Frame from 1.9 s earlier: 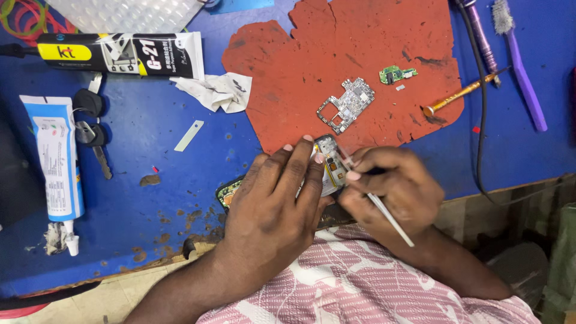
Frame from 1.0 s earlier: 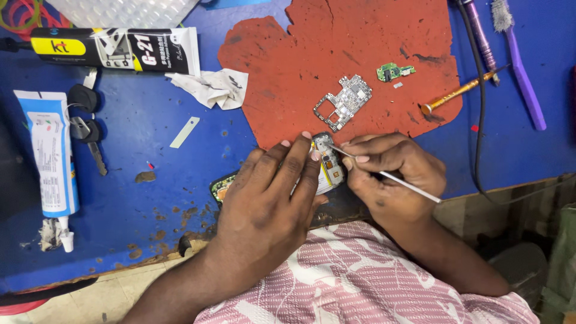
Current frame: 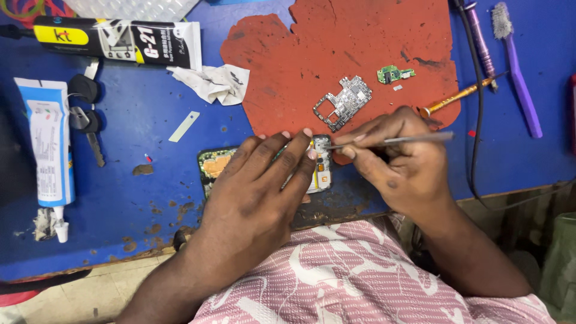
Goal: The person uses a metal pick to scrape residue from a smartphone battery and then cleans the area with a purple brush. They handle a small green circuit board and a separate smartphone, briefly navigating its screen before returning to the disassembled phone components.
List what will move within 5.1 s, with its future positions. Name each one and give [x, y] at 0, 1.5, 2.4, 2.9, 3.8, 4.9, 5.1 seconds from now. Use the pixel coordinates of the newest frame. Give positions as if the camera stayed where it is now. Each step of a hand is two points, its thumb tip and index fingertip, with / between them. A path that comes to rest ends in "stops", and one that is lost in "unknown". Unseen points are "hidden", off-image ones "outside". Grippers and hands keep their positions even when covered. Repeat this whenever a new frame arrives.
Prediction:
metal tweezers: [390, 141] [390, 152] [394, 145] [390, 144] [390, 152] [392, 158] [390, 159]
left hand: [295, 195]/[309, 152] [286, 192]/[306, 155] [284, 196]/[304, 156] [283, 196]/[304, 156] stops

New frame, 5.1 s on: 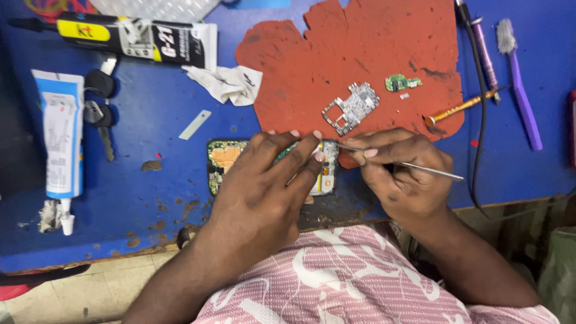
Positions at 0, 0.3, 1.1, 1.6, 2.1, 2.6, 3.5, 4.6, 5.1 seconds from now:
metal tweezers: [400, 162] [401, 164] [396, 170] [403, 171] [392, 171] [399, 162] [405, 159] stops
right hand: [366, 155]/[378, 150] [366, 156]/[380, 152] [359, 163]/[369, 160] [366, 163]/[377, 159] [355, 164]/[365, 163] [365, 156]/[374, 154] [370, 164]/[379, 158] [369, 160]/[380, 152] [370, 161]/[383, 153]

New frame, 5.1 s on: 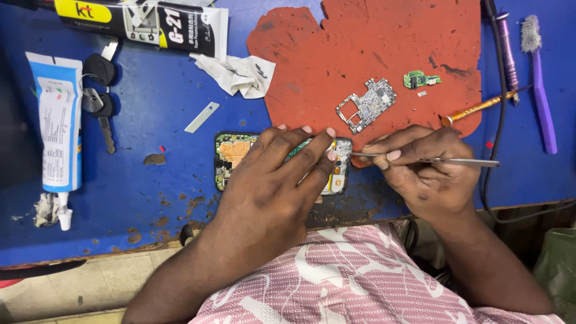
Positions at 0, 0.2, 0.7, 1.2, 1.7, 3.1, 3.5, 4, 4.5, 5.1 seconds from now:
disassembled smartphone with exposed battery: [283, 164] [282, 163] [283, 162] [283, 161] [286, 161] [280, 165] [280, 165] [283, 152] stops
metal tweezers: [423, 159] [416, 160] [414, 161] [413, 160] [428, 159] [521, 135] stops
purple toothbrush: [539, 86] [539, 86] [539, 86] [539, 86] [539, 86] [430, 159] [448, 143] [455, 90] [450, 113] [428, 139]
left hand: [302, 189]/[331, 151] [300, 190]/[329, 151] [301, 186]/[332, 150] [299, 184]/[331, 151] [304, 189]/[336, 152] [306, 198]/[337, 156] [307, 199]/[335, 160] [296, 192]/[327, 178] stops
right hand: [383, 161]/[398, 153] [378, 163]/[386, 157] [376, 165]/[387, 157] [376, 163]/[386, 158] [389, 161]/[401, 154] [412, 170]/[421, 166] [427, 149]/[430, 147] [413, 134]/[432, 124] [430, 133]/[429, 148] [434, 151]/[417, 154]

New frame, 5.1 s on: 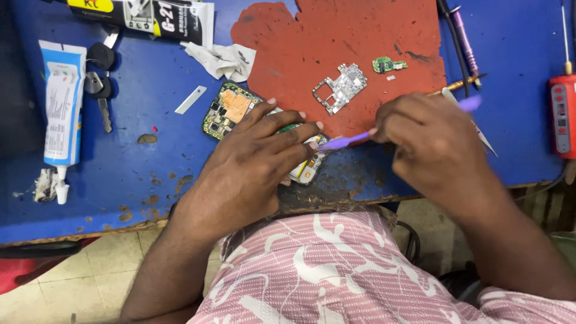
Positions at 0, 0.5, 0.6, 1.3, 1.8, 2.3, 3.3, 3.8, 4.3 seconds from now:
disassembled smartphone with exposed battery: [265, 133] [266, 141] [263, 142] [279, 147] [282, 143] [284, 141] stops
purple toothbrush: [400, 127] [410, 152] [395, 147] [378, 148] [364, 157] [371, 157] [368, 148] [375, 157] [363, 139]
left hand: [280, 170]/[309, 153] [282, 176]/[310, 139] [289, 175]/[310, 141] [313, 176]/[323, 131] [318, 168]/[322, 122] [320, 167]/[324, 124] [320, 164]/[324, 119] stops
right hand: [404, 134]/[387, 134] [414, 163]/[400, 154] [407, 158]/[396, 153] [368, 161]/[365, 141] [366, 175]/[356, 147] [374, 183]/[363, 154] [367, 168]/[360, 147] [373, 180]/[367, 152] [359, 158]/[351, 130]

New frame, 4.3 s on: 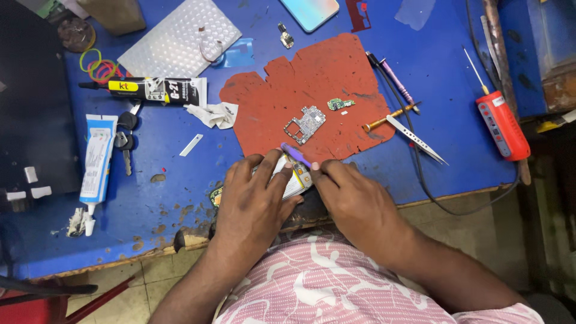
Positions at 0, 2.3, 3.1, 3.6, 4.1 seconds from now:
disassembled smartphone with exposed battery: [261, 184] [261, 170] [262, 172] [260, 169] [256, 171]
purple toothbrush: [326, 176] [362, 134] [362, 134] [362, 134] [355, 133]

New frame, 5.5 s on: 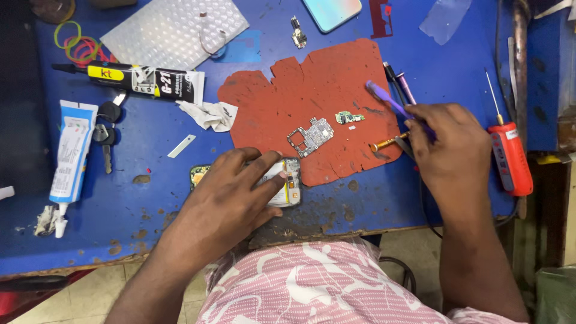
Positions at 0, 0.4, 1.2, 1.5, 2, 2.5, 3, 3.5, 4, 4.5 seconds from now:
disassembled smartphone with exposed battery: [246, 186] [258, 178] [260, 160] [258, 147] [289, 150] [279, 164] [281, 164] [282, 163] [258, 154] [254, 153]
purple toothbrush: [412, 118] [361, 101] hidden hidden hidden hidden hidden hidden hidden hidden
small green circuit board: [349, 117] [345, 126] [331, 125] [333, 101] [327, 103] [321, 106] [333, 110] [325, 116] stops
left hand: [278, 217]/[283, 178] [292, 214]/[291, 168] [288, 200]/[300, 153] [292, 179]/[292, 135] [312, 182]/[288, 128] [282, 138]/[286, 122] [280, 137]/[287, 125] [279, 139]/[284, 127] [260, 125]/[260, 105] [260, 123]/[257, 94]
right hand: [411, 122]/[414, 107] [353, 135]/[348, 122] [341, 122]/[336, 114] [349, 104]/[343, 96] [332, 138]/[323, 125] [333, 115]/[326, 100] [343, 107]/[345, 95] [335, 111]/[343, 85] [336, 107]/[337, 83] [328, 87]/[326, 76]

